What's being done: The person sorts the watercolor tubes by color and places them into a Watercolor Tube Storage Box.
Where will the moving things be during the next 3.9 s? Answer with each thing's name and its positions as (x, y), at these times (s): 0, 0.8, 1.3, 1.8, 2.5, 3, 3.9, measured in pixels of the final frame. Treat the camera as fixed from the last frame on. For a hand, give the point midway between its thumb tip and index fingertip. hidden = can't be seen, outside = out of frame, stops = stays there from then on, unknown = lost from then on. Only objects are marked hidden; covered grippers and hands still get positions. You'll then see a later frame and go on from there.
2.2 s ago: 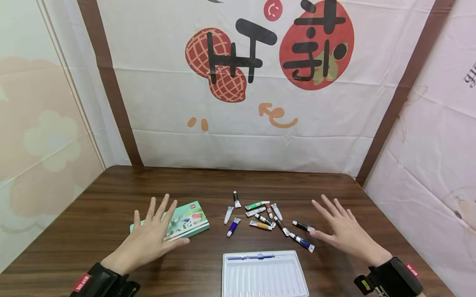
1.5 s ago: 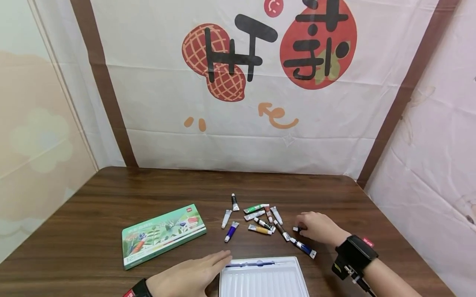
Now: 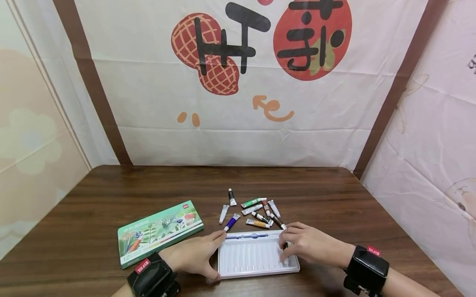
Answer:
black paint tube: (285, 249) (288, 257) (288, 258) (288, 258) (288, 257) stops
dark green paint tube: (262, 218) (262, 218) (262, 218) (262, 218) (262, 218) (262, 218) (276, 226)
right hand: (275, 254) (277, 255) (276, 255) (276, 262) (272, 254) (251, 215) (264, 227)

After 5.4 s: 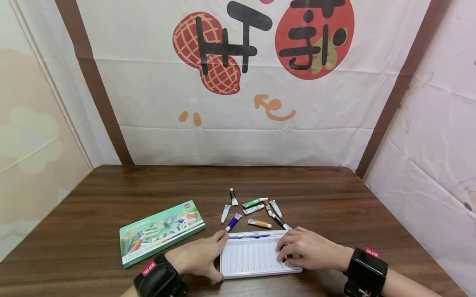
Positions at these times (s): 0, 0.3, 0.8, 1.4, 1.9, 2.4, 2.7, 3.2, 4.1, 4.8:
greenish-black paint tube: (234, 196) (234, 196) (234, 196) (225, 194) (249, 195) (269, 225) (281, 240) (280, 256) hidden hidden
right hand: (271, 262) (267, 254) (230, 192) (219, 195) (239, 198) (261, 227) (268, 241) (269, 254) (265, 264) (265, 262)

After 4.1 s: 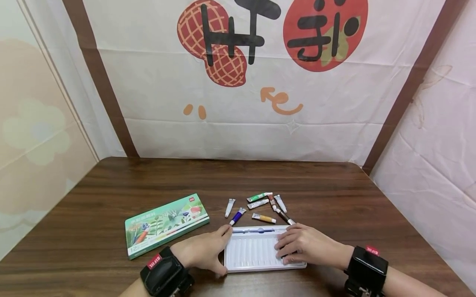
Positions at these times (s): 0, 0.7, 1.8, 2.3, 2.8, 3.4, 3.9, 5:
navy blue paint tube: hidden hidden (306, 235) (300, 225) (287, 231) (279, 251) stops
right hand: (270, 259) (270, 257) (290, 229) (288, 226) (275, 231) (268, 249) (266, 252) (264, 251)

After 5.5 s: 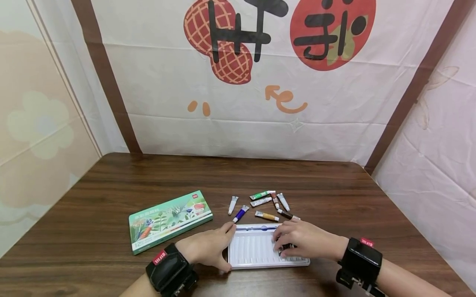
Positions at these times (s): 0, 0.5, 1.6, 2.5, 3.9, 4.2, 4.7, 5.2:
violet-blue paint tube: (241, 214) (241, 214) (240, 215) (273, 237) (276, 245) stops
right hand: (268, 254) (262, 246) (228, 216) (261, 237) (265, 257) (263, 246) (260, 214) (253, 213)

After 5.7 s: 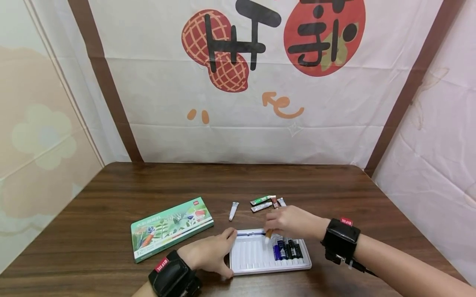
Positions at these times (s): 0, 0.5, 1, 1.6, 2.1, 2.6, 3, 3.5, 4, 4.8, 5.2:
yellow ochre paint tube: (269, 233) (273, 252) stops
dark brown paint tube: (288, 218) (288, 218) (288, 218) (288, 218) (287, 218) (287, 218) (286, 215) (284, 213) (267, 233) (267, 257) (266, 256)
right hand: (258, 233) (261, 245) (260, 256) (261, 258) (268, 224) (278, 218) (277, 216) (273, 214) (258, 231) (258, 252) (256, 260)

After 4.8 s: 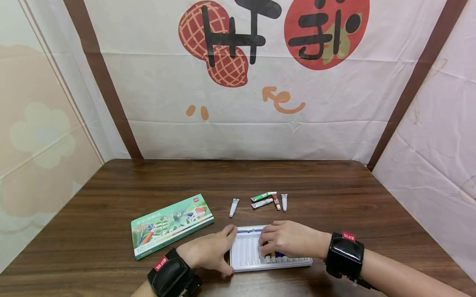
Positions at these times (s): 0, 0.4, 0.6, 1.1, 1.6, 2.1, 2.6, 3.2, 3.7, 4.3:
reddish-brown paint tube: (276, 201) (276, 201) (276, 201) (276, 201) (276, 201) (273, 203) (265, 205) (261, 243) (261, 255) (259, 254)
right hand: (258, 250) (256, 257) (256, 257) (256, 258) (268, 206) (263, 203) (257, 208) (255, 240) (253, 251) (250, 257)

